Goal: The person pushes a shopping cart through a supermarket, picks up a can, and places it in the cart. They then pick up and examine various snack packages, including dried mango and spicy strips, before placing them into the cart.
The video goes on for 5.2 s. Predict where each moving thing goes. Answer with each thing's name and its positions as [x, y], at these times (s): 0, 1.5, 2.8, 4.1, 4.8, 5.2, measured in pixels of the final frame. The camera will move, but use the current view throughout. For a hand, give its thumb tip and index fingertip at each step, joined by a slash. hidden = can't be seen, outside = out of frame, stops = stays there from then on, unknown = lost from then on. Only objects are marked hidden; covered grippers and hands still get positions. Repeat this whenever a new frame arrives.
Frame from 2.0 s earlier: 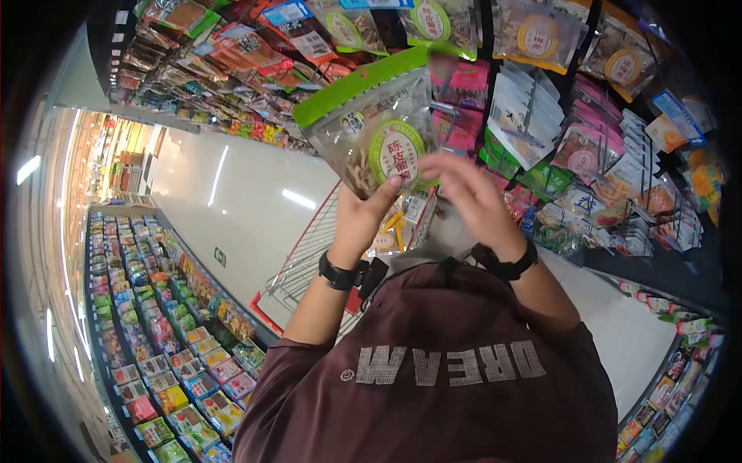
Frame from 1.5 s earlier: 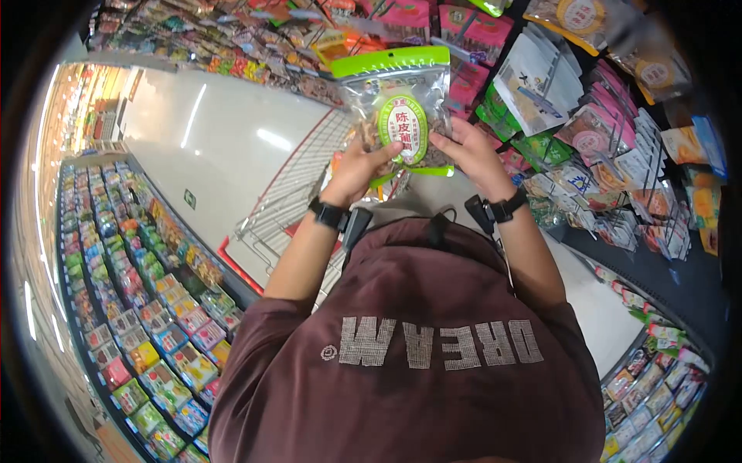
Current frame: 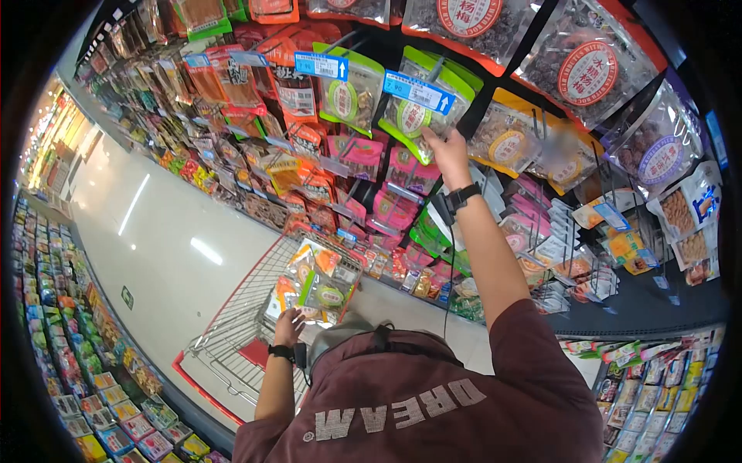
green-trimmed dried fruit pouch: [420, 106] [386, 242] [351, 270] [307, 306] [260, 295] [255, 284]
left hand: [291, 309]/[294, 307] [370, 275]/[359, 251] [343, 290]/[342, 280] [311, 329]/[312, 328] [258, 314]/[261, 311] [254, 292]/[257, 294]
right hand: [425, 129]/[428, 125] [408, 278]/[398, 262] [431, 298]/[428, 272] [425, 222]/[420, 208] [337, 113]/[350, 103] [319, 118]/[339, 100]

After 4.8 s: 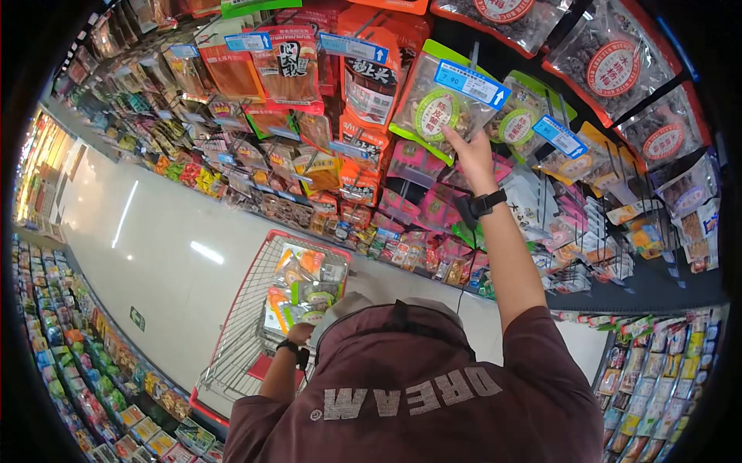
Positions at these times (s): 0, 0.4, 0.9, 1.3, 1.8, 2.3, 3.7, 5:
green-trimmed dried fruit pouch: [313, 310] [306, 299] [304, 298] [290, 299] hidden hidden hidden hidden
orange fish snack pouch: [371, 79] [371, 79] [364, 78] [354, 132] [311, 206] [425, 221] [284, 280] [274, 265]
orange fish snack pouch: hidden hidden hidden [375, 70] [375, 70] [375, 70] [375, 70] [340, 131]
left hand: [317, 332]/[317, 327] [308, 309]/[309, 310] [296, 304]/[298, 300] [286, 233]/[287, 218] [354, 254]/[347, 226] [427, 304]/[400, 268] [280, 306]/[272, 296] [253, 235]/[256, 222]
right hand: [447, 127]/[454, 114] [442, 135]/[469, 119] [375, 96]/[380, 88] [385, 135]/[382, 118] [384, 264]/[379, 222] [470, 277]/[456, 255] [392, 157]/[389, 145] [363, 137]/[353, 136]

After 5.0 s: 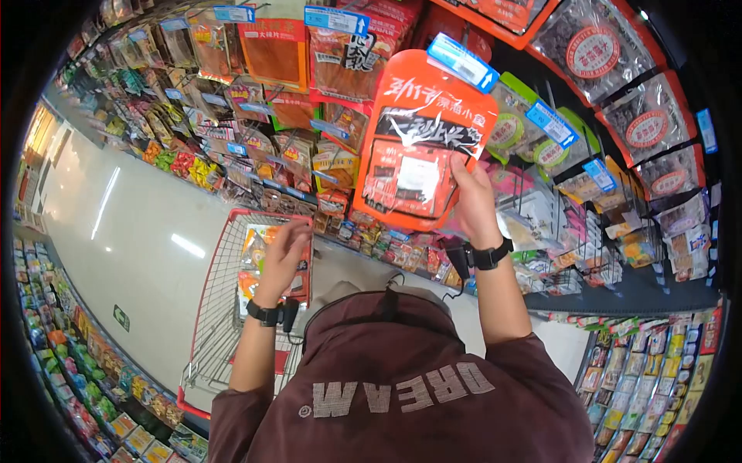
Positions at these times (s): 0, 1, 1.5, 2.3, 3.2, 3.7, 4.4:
orange fish snack pouch: [422, 141] [422, 186] [402, 257] [293, 300] [263, 273] [253, 264] [253, 264]
red spicy strip packet: [348, 60] [348, 60] [348, 60] [348, 60] [348, 60] [348, 60] [322, 100]
left hand: [305, 241]/[306, 226] [443, 261]/[412, 217] [477, 312]/[455, 284] [313, 305]/[316, 295] [266, 287]/[271, 285] [252, 285]/[257, 284] [241, 225]/[249, 222]
right hand: [458, 154]/[441, 150] [468, 250]/[456, 229] [498, 287]/[485, 258] [475, 298]/[474, 290] [438, 147]/[443, 129] [437, 93]/[444, 95] [328, 119]/[330, 113]

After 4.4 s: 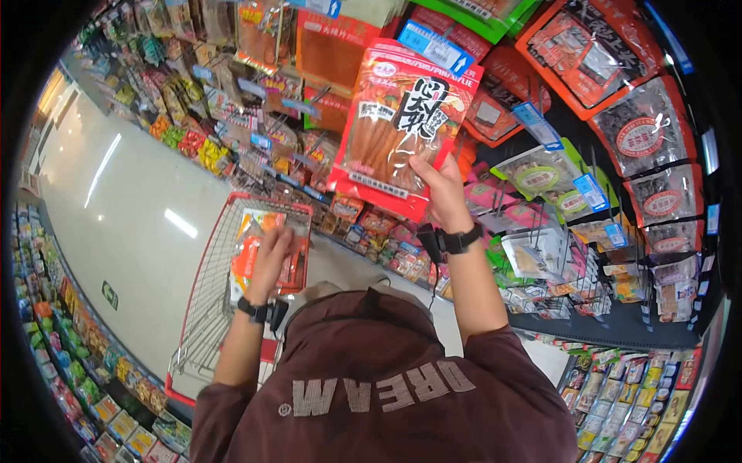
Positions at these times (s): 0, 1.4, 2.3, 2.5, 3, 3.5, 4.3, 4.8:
red spicy strip packet: [403, 130] [453, 266] [412, 309] [423, 307] [300, 279] [268, 235] [241, 228] [241, 228]
red spicy strip packet: hidden hidden [422, 67] [422, 67] [422, 67] [422, 67] [428, 66] [423, 94]
red-trimmed wire shopping cart: [232, 301] [232, 301] [232, 301] [232, 301] [232, 301] [232, 301] [208, 279] [205, 273]
left hand: [285, 236]/[292, 233] [455, 315]/[456, 297] [437, 357]/[432, 336] [437, 353]/[434, 332] [313, 295]/[307, 289] [251, 266]/[262, 275] [253, 287]/[254, 286] [252, 271]/[251, 268]
right hand: [414, 155]/[415, 147] [479, 302]/[479, 276] [465, 332]/[465, 314] [455, 339]/[448, 328] [440, 289]/[432, 274] [453, 233]/[451, 221] [422, 77]/[433, 76] [433, 104]/[431, 98]

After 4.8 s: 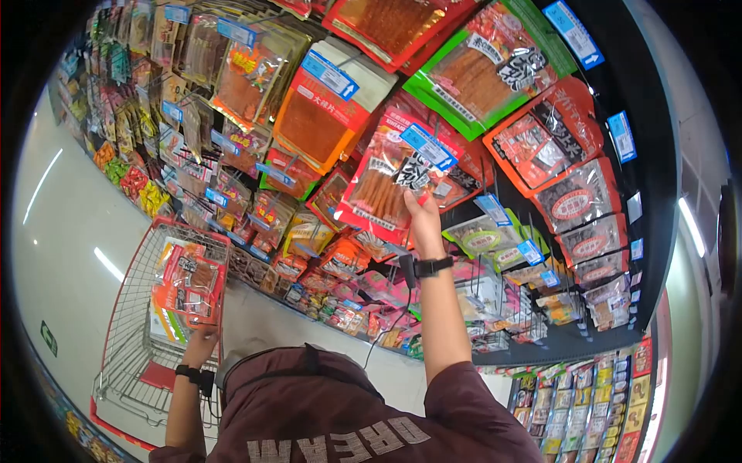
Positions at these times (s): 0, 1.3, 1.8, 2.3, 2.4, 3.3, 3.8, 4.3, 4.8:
red spicy strip packet: [394, 176] [324, 260] [355, 282] [338, 279] [321, 283] [200, 300] [188, 283] [171, 280] [173, 278]
red spicy strip packet: hidden [392, 140] [392, 140] [392, 140] [392, 140] [392, 140] [392, 140] [399, 143] [396, 162]
red-trimmed wire shopping cart: [162, 336] [143, 333] stops
left hand: [218, 336]/[216, 333] [398, 343]/[374, 286] [411, 337]/[406, 311] [426, 346]/[410, 321] [407, 343]/[394, 327] [218, 336]/[214, 328] [207, 319]/[212, 321] [172, 302]/[175, 300] [160, 285]/[164, 281]
right hand: [410, 191]/[407, 184] [400, 331]/[393, 297] [428, 334]/[421, 320] [443, 355]/[449, 329] [445, 348]/[453, 319] [371, 336]/[367, 319] [380, 259]/[381, 246] [398, 160]/[408, 164] [409, 169]/[413, 161]

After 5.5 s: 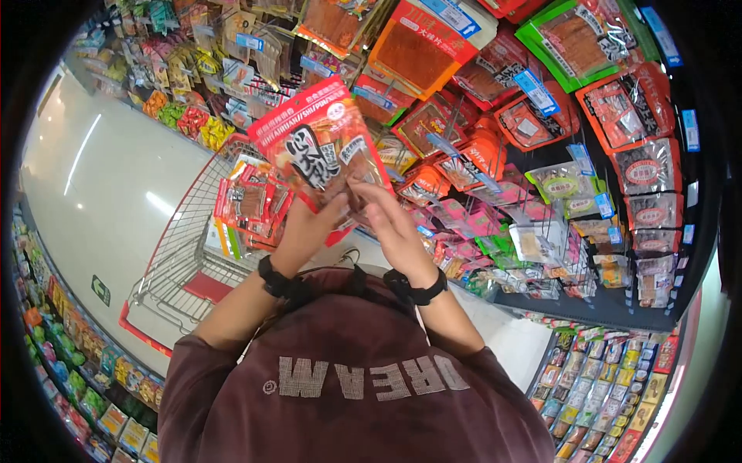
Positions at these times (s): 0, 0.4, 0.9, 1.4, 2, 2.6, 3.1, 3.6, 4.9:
red spicy strip packet: [321, 156] [365, 182] [355, 163] [416, 170] [417, 188] [307, 223] [275, 202] [238, 197] [213, 183]
orange and white spicy sheet packet: [427, 44] [427, 44] [427, 44] [427, 44] [427, 44] [427, 44] [427, 44] [427, 44] [414, 74]
left hand: [349, 201]/[347, 184] [351, 223]/[357, 204] [370, 218]/[364, 185] [402, 208]/[392, 185] [424, 220]/[415, 201] [312, 233]/[308, 226] [290, 208]/[295, 210] [229, 190]/[235, 190] [233, 159]/[241, 158]
right hand: [363, 213]/[358, 191] [378, 215]/[372, 207] [379, 230]/[376, 206] [426, 203]/[419, 193] [450, 213]/[440, 193] [438, 206]/[427, 197] [494, 136]/[489, 129] [478, 91]/[493, 104] [437, 93]/[433, 90]

